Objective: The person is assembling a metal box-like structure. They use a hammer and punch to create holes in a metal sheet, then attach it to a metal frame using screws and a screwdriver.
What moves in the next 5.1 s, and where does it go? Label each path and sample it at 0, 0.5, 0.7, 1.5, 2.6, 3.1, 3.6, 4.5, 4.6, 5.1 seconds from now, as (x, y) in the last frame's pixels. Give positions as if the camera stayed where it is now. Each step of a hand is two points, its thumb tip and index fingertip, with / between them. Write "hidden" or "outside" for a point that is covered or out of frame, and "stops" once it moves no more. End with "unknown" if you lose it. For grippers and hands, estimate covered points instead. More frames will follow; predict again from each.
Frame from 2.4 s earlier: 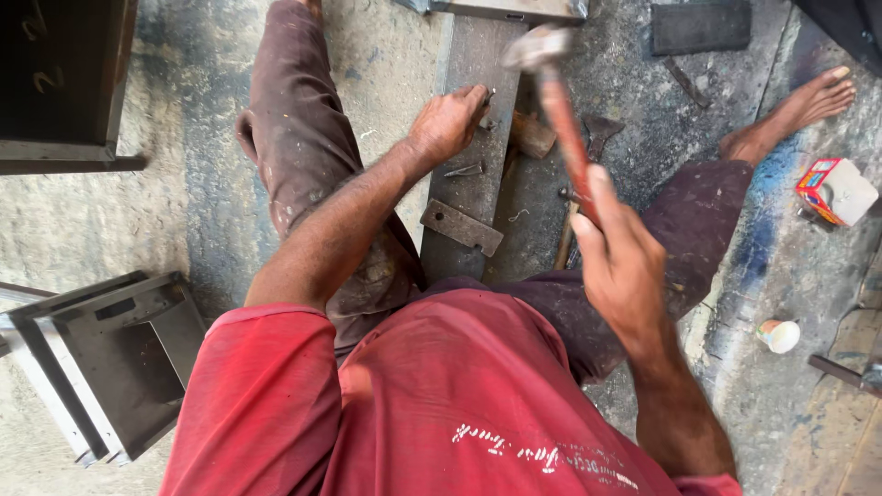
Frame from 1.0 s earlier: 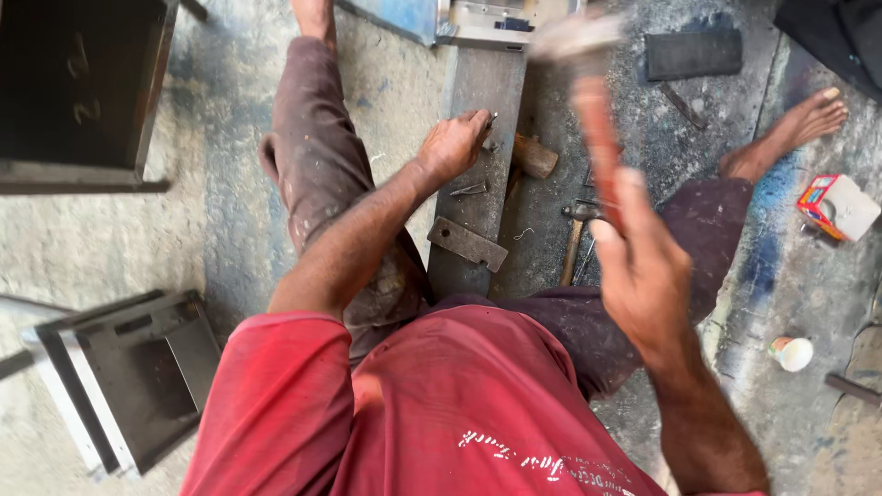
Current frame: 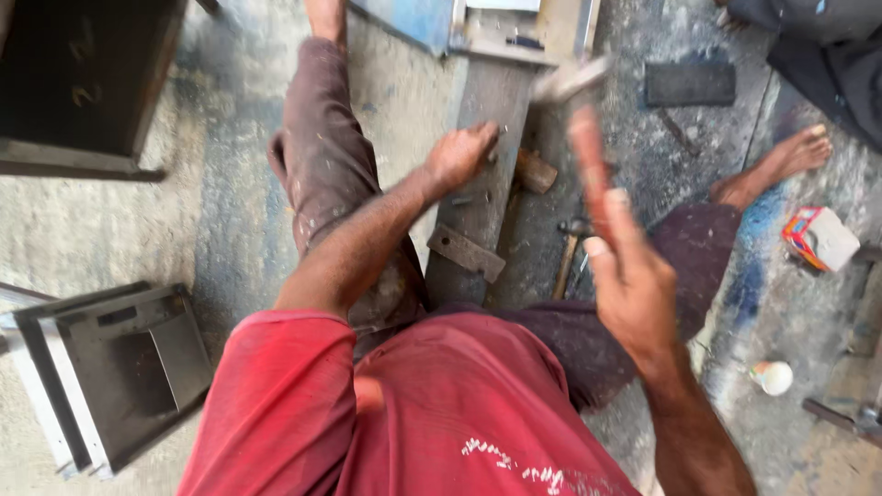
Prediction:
ball-peen hammer with red handle: (590, 157) (547, 169) (603, 153) (543, 174) (586, 164) (542, 178) (601, 156) (547, 171) (545, 168) (546, 257)
small metal plate with thin rod: (500, 130) (493, 133) (497, 131) (489, 133) (483, 131) (484, 134) (489, 131) (490, 128) (487, 129) (452, 115)
left hand: (489, 153)/(488, 135) (482, 148)/(485, 136) (484, 149)/(487, 136) (483, 145)/(483, 132) (482, 142)/(478, 134) (483, 141)/(480, 132) (481, 141)/(483, 132) (484, 143)/(482, 133) (483, 142)/(480, 133) (429, 87)/(435, 98)
right hand: (589, 243)/(611, 195) (580, 240)/(601, 189) (583, 236)/(607, 182) (574, 239)/(588, 190) (576, 240)/(596, 199) (571, 237)/(587, 188) (573, 230)/(601, 182) (562, 235)/(574, 186) (559, 241)/(569, 193) (547, 298)/(560, 259)

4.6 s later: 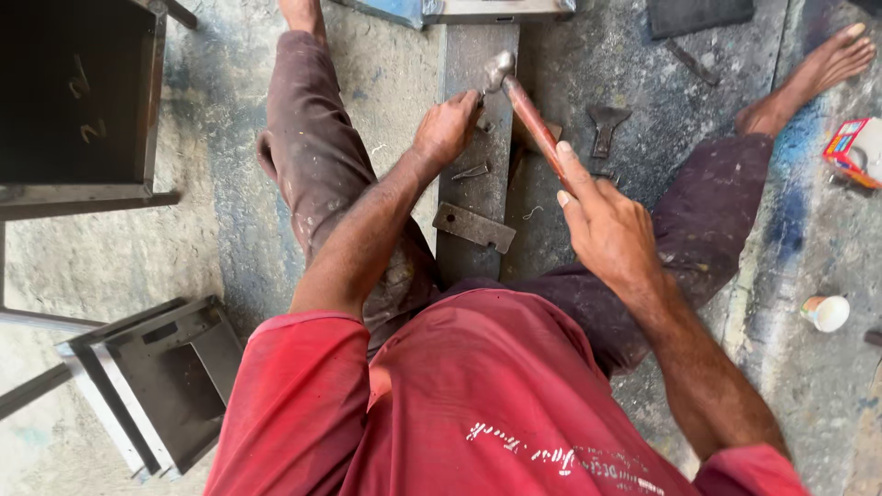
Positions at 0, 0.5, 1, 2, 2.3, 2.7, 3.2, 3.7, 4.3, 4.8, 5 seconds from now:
ball-peen hammer with red handle: (536, 127) (555, 219) (528, 245) (528, 245) (528, 245) (528, 245) (528, 245) (524, 241) (481, 116) (472, 102) (472, 110)
small metal plate with thin rod: (480, 96) (440, 87) (446, 90) (429, 84) (430, 109) (406, 119) (392, 116) (424, 110) (449, 109) (454, 108) (465, 112)
left hand: (477, 110)/(473, 101) (412, 62)/(421, 73) (425, 64)/(429, 84) (411, 94)/(412, 91) (415, 111)/(416, 111) (385, 125)/(388, 121) (378, 122)/(375, 116) (409, 112)/(408, 110) (440, 103)/(433, 101) (443, 105)/(438, 103) (454, 105)/(448, 101)
right hand: (562, 201)/(566, 149) (560, 260)/(571, 220) (530, 200)/(535, 168) (484, 105)/(484, 89) (479, 139)/(482, 133) (763, 183)/(770, 181) (865, 201)/(869, 193) (538, 259)/(537, 244) (526, 157)/(516, 122) (516, 144)/(503, 111) (518, 147)/(507, 114)

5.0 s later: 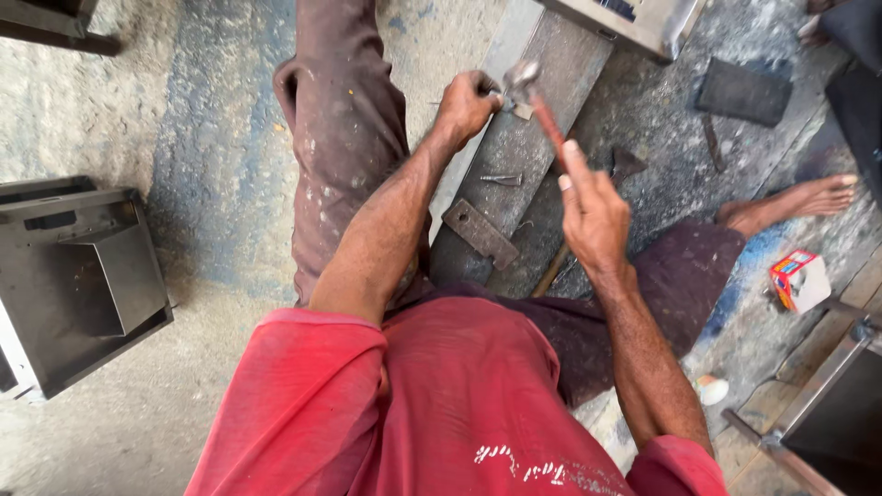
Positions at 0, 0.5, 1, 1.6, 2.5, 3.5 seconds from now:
ball-peen hammer with red handle: (549, 130) (584, 171) (560, 157) (550, 140) (593, 219) (549, 215)
left hand: (503, 93)/(498, 85) (500, 96)/(494, 93) (501, 100)/(492, 95) (501, 100)/(491, 94) (441, 42)/(436, 26) (399, 88)/(396, 92)
right hand: (565, 180)/(572, 144) (576, 215)/(597, 186) (553, 209)/(568, 179) (549, 190)/(562, 158) (546, 251)/(571, 230) (536, 362)/(546, 357)

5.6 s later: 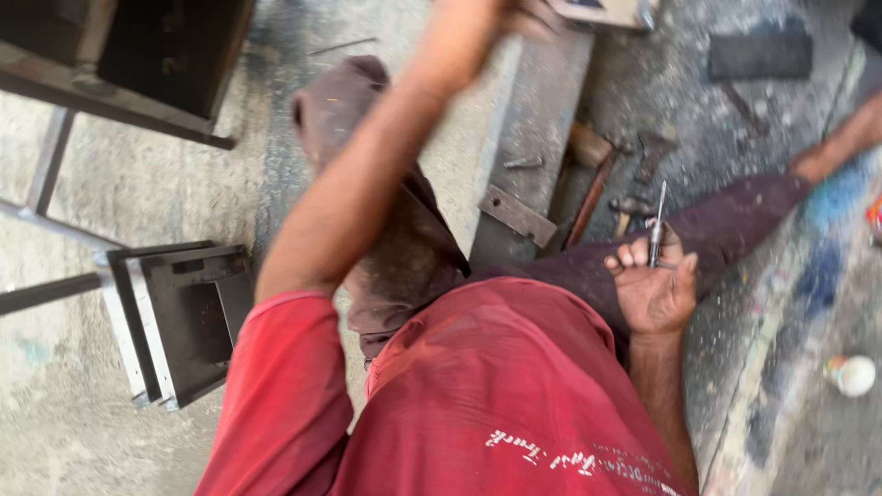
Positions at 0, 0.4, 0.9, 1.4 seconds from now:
small screwdriver: (657, 230) (638, 165) (611, 97) hidden
left hand: outside outside outside (635, 31)/(623, 57)
right hand: (702, 260)/(659, 227) (633, 184)/(644, 160) (597, 99)/(609, 66) (624, 119)/(612, 78)

